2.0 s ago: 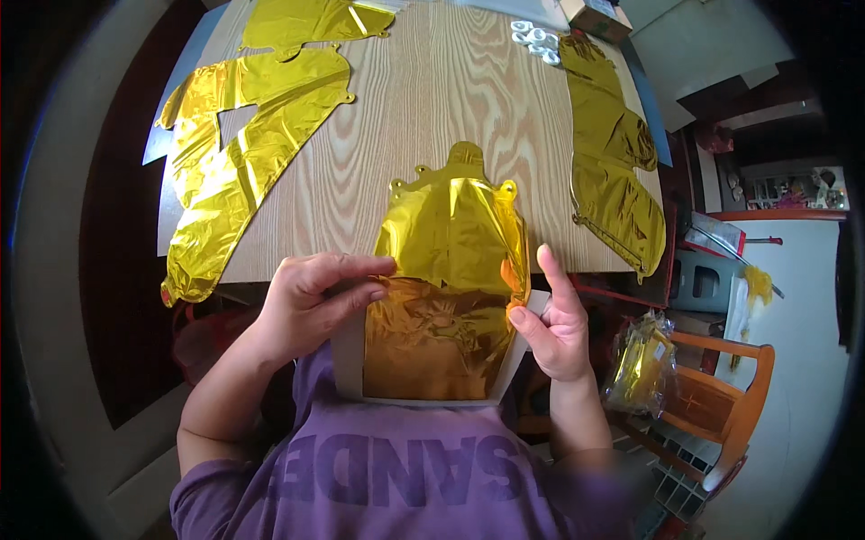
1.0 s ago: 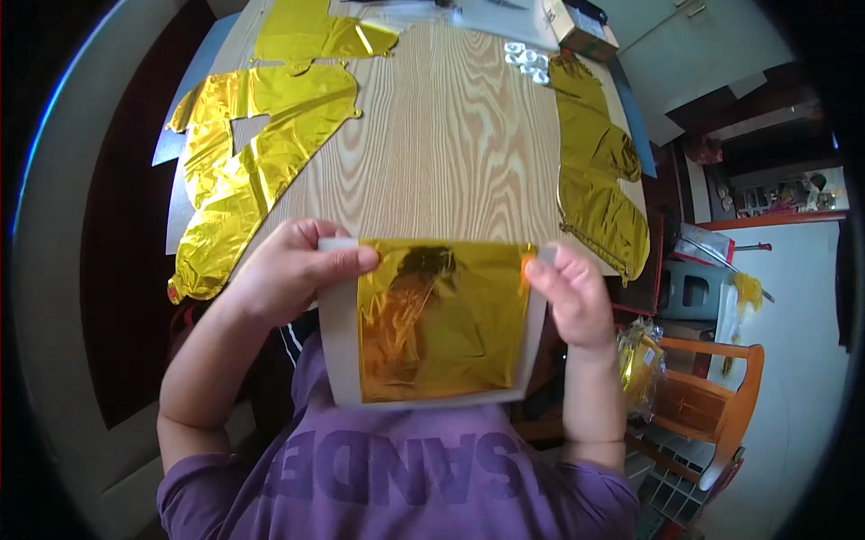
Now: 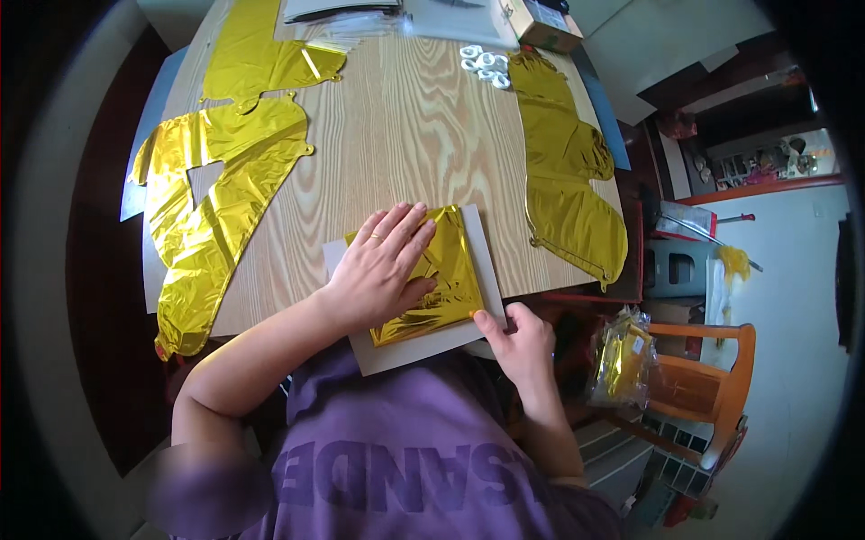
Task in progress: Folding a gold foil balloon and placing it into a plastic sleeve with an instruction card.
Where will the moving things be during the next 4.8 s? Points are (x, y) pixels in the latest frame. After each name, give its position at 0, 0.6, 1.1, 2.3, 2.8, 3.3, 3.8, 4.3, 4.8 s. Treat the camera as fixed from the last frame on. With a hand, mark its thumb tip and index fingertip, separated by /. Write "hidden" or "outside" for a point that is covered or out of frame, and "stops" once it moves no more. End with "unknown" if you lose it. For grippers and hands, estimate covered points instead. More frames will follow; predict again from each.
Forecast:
folded gold foil balloon: (422, 274) (413, 287) (410, 289) (421, 259) (411, 259) stops
white instruction card with hang slot: (415, 289) (416, 294) (417, 294) (426, 271) (419, 273) stops
left hand: (429, 283)/(429, 222) (407, 233)/(400, 224) (398, 229)/(390, 231) (424, 265)/(432, 208) (421, 325)/(418, 222) (415, 335)/(407, 221) stops
right hand: (477, 314)/(506, 332) (484, 313)/(487, 305) (482, 313)/(492, 305) (482, 300)/(487, 282) (479, 275)/(504, 233) (444, 248)/(487, 198) (417, 255)/(448, 197) (442, 205)/(449, 200) (472, 200)/(477, 197)

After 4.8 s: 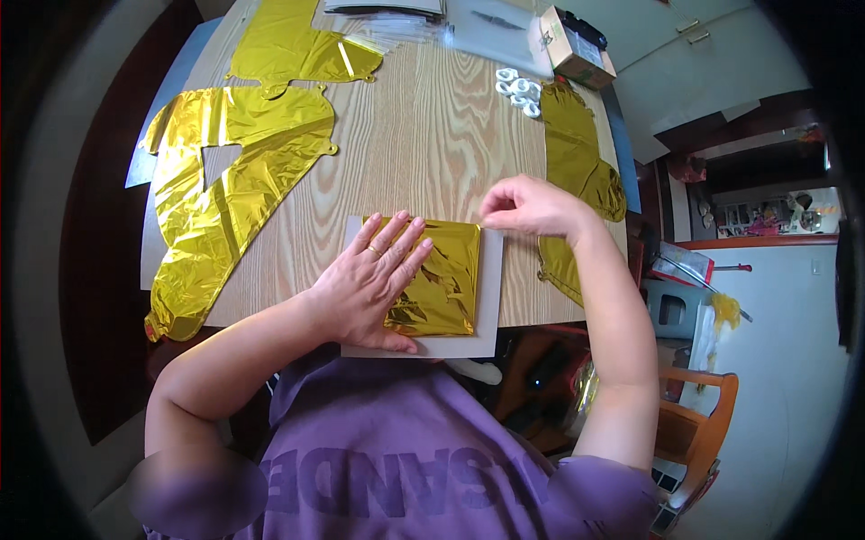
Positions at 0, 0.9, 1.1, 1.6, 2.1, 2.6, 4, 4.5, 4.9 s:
white instruction card with hang slot: (422, 289) (422, 289) (422, 289) (422, 289) (419, 282) (419, 287) (414, 282) (612, 300) (493, 148)
right hand: (488, 225)/(492, 222) (500, 226)/(508, 231) (484, 220)/(487, 200) (488, 358)/(487, 362) (477, 331)/(458, 338) (435, 252)/(459, 201) (488, 321)/(472, 334) (657, 360)/(650, 354) (541, 209)/(541, 210)

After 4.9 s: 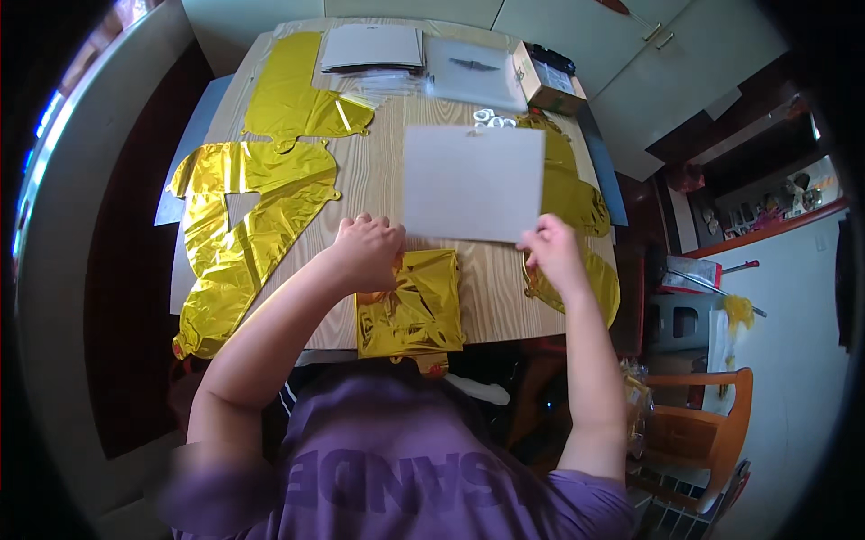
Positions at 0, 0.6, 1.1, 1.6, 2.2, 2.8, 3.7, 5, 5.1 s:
folded gold foil balloon: (409, 302) (407, 279) (409, 261) (413, 297) (417, 297) (416, 308) stops
white instruction card with hang slot: (474, 184) (411, 270) (412, 253) (418, 290) stops
left hand: (393, 287)/(391, 250) (401, 227)/(400, 205) (388, 278)/(359, 216) (395, 278)/(399, 230) (404, 315)/(403, 250) (407, 314)/(402, 248) unknown
right hand: (524, 234)/(524, 235) (489, 274)/(501, 277) (451, 214)/(443, 198) (470, 253)/(469, 240) (470, 245)/(466, 240) (470, 267)/(463, 261) (468, 269)/(463, 269) (467, 261)/(468, 258) (469, 260)/(468, 250)

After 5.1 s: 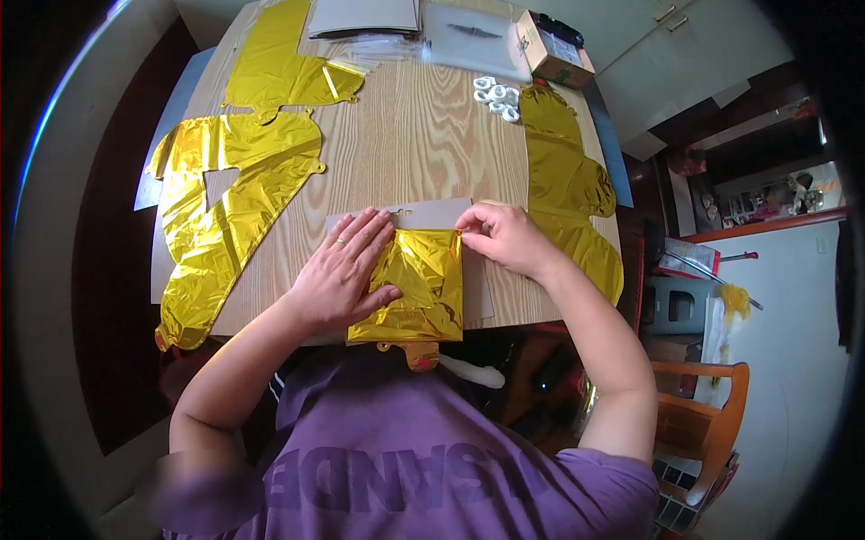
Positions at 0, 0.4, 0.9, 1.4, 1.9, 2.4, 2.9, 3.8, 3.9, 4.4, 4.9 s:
right hand: (465, 238)/(463, 227) (468, 243)/(461, 233) (462, 241)/(463, 227) (463, 243)/(463, 236) (427, 282)/(443, 219) (458, 266)/(479, 205) (412, 277)/(431, 215) (452, 224)/(447, 217) (454, 226)/(449, 221) (451, 228)/(454, 228) (454, 223)/(455, 206)

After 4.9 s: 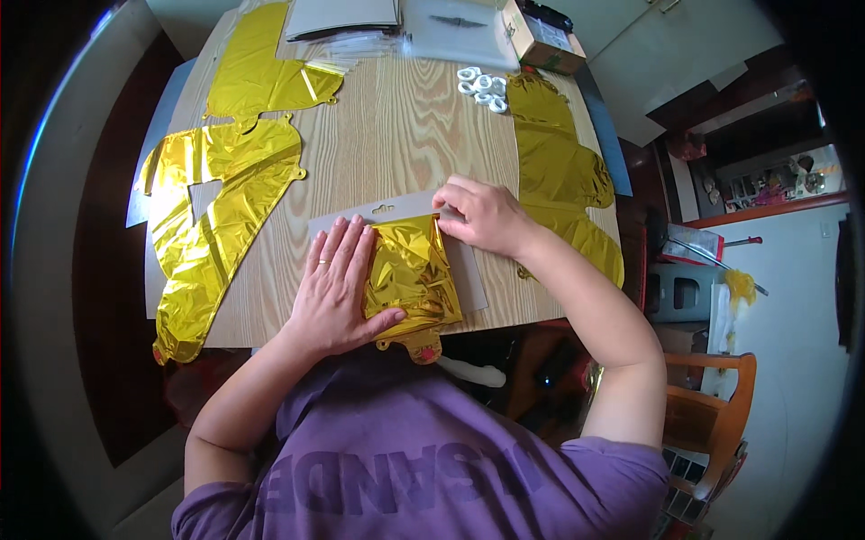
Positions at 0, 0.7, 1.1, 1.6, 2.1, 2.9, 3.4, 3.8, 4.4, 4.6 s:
right hand: (442, 222)/(443, 204) (450, 229)/(448, 226) (453, 230)/(448, 227) (453, 240)/(444, 220) (460, 251)/(449, 228) (445, 265)/(438, 244) (446, 261)/(436, 240) (452, 261)/(440, 241) (465, 267)/(446, 251) (471, 263)/(452, 250)

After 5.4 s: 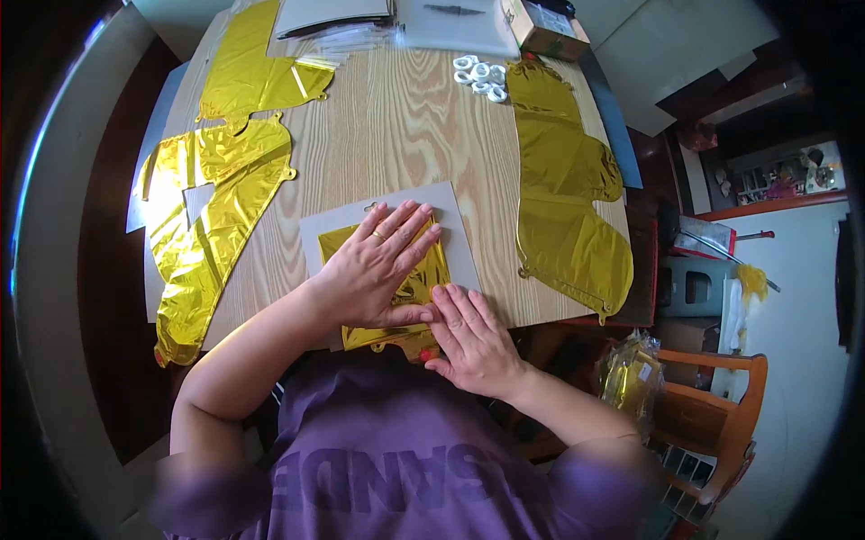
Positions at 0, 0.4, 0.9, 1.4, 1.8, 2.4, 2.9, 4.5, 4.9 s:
folded gold foil balloon: (389, 279) (385, 278) (385, 279) (396, 255) (409, 244) (401, 251) stops
white instruction card with hang slot: (391, 265) (386, 266) (387, 266) (400, 245) (411, 235) (403, 243) stops
small white ribbon coil: (496, 93) (496, 93) (496, 93) (496, 93) (496, 93) (496, 93) (496, 93) (499, 92) (488, 174)
left hand: (431, 316)/(434, 225) (423, 317)/(418, 201) (401, 335)/(374, 233) (403, 283)/(381, 205) (423, 276)/(396, 194) unknown
right hand: (428, 363)/(431, 308) (436, 304)/(438, 265) (395, 276)/(418, 208) unknown

